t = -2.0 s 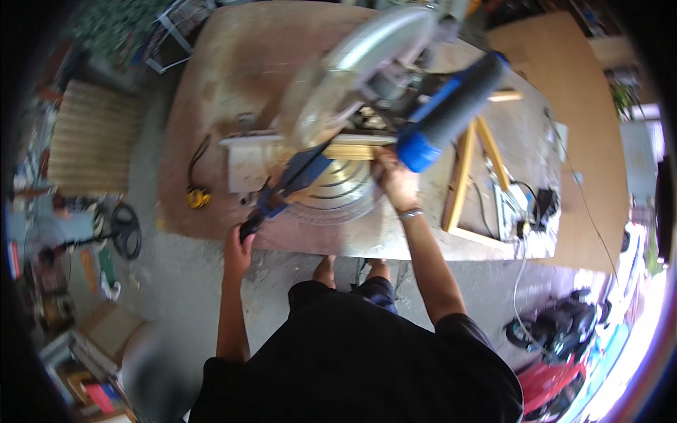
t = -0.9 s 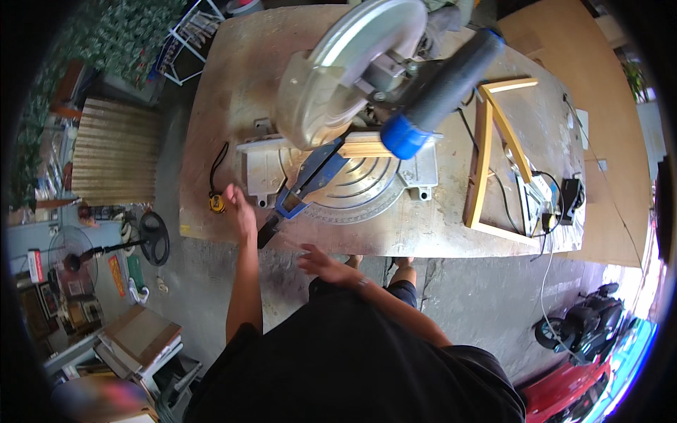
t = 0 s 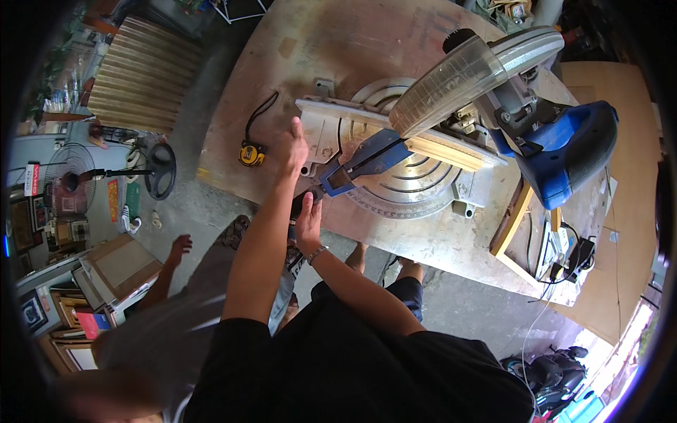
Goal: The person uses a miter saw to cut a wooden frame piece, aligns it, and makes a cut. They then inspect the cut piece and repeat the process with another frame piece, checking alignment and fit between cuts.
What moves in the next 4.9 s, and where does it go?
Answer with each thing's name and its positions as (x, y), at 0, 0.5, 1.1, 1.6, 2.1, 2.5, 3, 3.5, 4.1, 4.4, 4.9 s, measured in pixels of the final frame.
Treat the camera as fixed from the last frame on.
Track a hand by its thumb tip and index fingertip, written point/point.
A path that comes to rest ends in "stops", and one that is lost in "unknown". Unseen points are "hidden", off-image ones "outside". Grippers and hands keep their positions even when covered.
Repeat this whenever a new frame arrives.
blue and silver miter saw: (413, 129) (399, 125) (388, 124) (394, 121) (394, 123) (393, 121) (389, 121) (410, 134) stops
short wooden block: (444, 153) (444, 153) (444, 153) (444, 153) (444, 153) (461, 162) (461, 164) (456, 160) stops
L-shaped wooden frame piece: (497, 251) (497, 251) (497, 251) (497, 251) (497, 251) (497, 251) (497, 251) (497, 251) (479, 260) (513, 231) (555, 255)
left hand: (296, 117)/(302, 140) (292, 118)/(297, 138) (284, 122)/(287, 131) (286, 136)/(275, 135) (433, 165)/(420, 149) (454, 174)/(452, 165) (453, 173)/(454, 166) (452, 169)/(450, 164) (503, 251)/(474, 238) (541, 232)/(526, 221) (550, 298)/(564, 256)
right hand: (316, 197)/(314, 193) (426, 242)/(425, 244) (444, 231)/(443, 238) (437, 243)/(435, 243) (433, 245)/(438, 241) (432, 241)/(441, 232) (432, 243)/(443, 235) (445, 252)/(459, 233) (502, 276)/(504, 272) (525, 265)/(533, 257) (541, 301)/(551, 294)

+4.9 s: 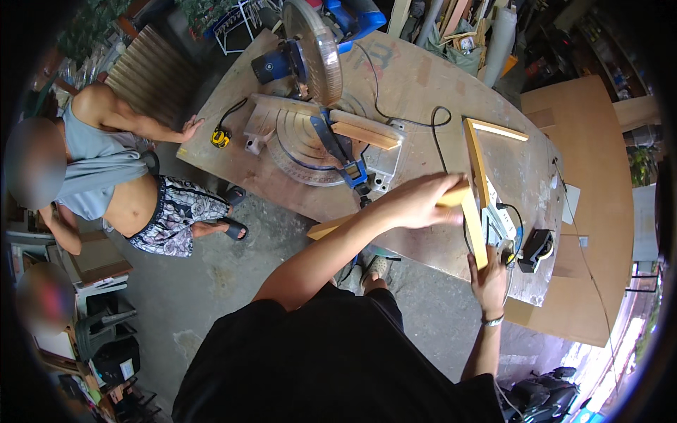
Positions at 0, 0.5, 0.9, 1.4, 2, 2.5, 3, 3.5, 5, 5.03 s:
short wooden block: (365, 135) (368, 138) (367, 143) (357, 142) (366, 152) (375, 148) stops
L-shaped wooden frame piece: (463, 194) (501, 231) (508, 216) (475, 200) (452, 174) (448, 167) (450, 170) (450, 169) (444, 167) (444, 166)
left hand: (458, 219)/(461, 178) (363, 154)/(362, 138) (361, 152)/(362, 144) (365, 152)/(363, 141) (359, 165)/(370, 155) (367, 158)/(375, 147) (366, 157)/(371, 147) (370, 154)/(372, 145) (383, 161)/(375, 130) (383, 161)/(374, 129)
right hand: (471, 257)/(483, 249) (472, 274)/(468, 276) (482, 256)/(476, 258) (447, 243)/(444, 249) (429, 220)/(429, 230) (427, 212)/(427, 227) stops

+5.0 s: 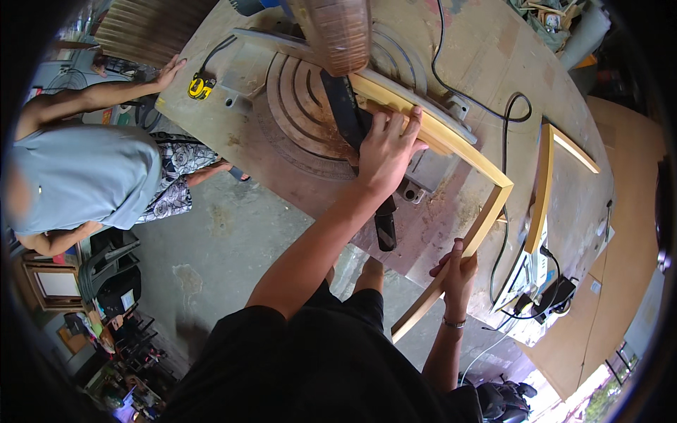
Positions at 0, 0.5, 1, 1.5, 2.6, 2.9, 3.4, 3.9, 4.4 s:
blue and silver miter saw: (338, 74) (338, 74) (338, 74) (338, 74) (339, 70) (332, 79) (338, 87) (342, 90) (348, 75)
L-shaped wooden frame piece: (506, 184) (505, 180) (505, 181) (502, 181) (461, 147) (473, 155) (502, 179) (497, 176) (477, 162)
left hand: (422, 149)/(421, 102) (427, 144)/(421, 99) (428, 146)/(419, 98) (429, 146)/(418, 100) (455, 143)/(417, 91) (449, 143)/(401, 96) (444, 140)/(393, 102) (439, 147)/(397, 107) (426, 150)/(403, 112)
right hand: (458, 240)/(455, 245) (483, 222)/(472, 224) (482, 221)/(472, 224) (615, 144)/(590, 126) unknown

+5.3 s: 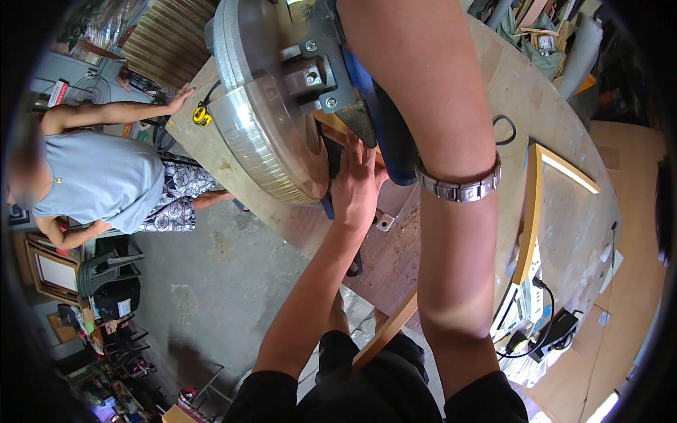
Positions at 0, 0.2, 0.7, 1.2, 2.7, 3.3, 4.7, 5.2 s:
blue and silver miter saw: (312, 111) (315, 112) (314, 123) (311, 96) (304, 102) stops
short wooden block: hidden hidden hidden (384, 157) (375, 157) (370, 149) (357, 145) (362, 140)
L-shaped wooden frame piece: (407, 307) (407, 309) (415, 296) (479, 206) (479, 207) (476, 204) (476, 206) (462, 238)
left hand: (396, 179)/(371, 143) (387, 173)/(376, 135) (390, 177)/(378, 142) (398, 172)/(373, 130) (397, 172)/(373, 128) (396, 176)/(371, 134) (377, 140)/(387, 161) (387, 135)/(392, 157)

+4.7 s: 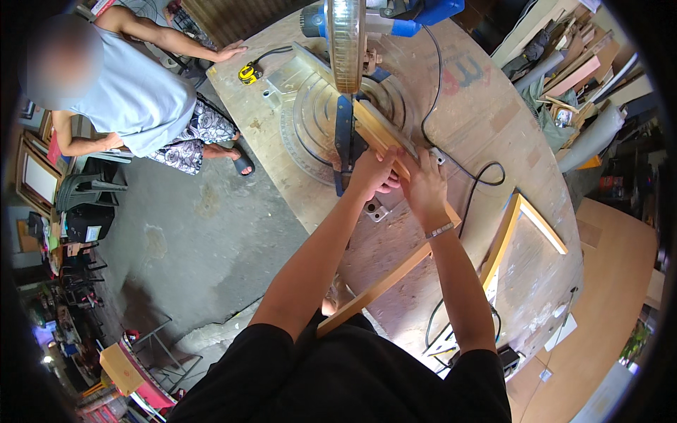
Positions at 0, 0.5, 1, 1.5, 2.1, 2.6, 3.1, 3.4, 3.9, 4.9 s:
L-shaped wooden frame piece: (455, 221) (437, 243) (439, 235) (435, 237) (454, 221) stops

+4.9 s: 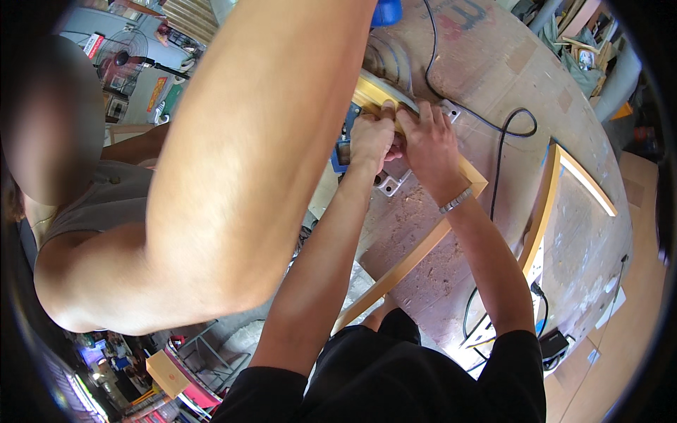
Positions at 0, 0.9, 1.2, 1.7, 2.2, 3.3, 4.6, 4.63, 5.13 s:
left hand: (389, 99)/(397, 128) (384, 99)/(391, 123) (388, 101)/(394, 127) (391, 107)/(393, 127) (392, 104)/(391, 132) (391, 107)/(388, 135) outside outside unknown
right hand: (406, 127)/(404, 117) (399, 129)/(395, 108) (404, 131)/(399, 110) (392, 125)/(389, 94) (314, 398)/(335, 390) (392, 328)/(401, 291) (339, 158)/(348, 140) stops

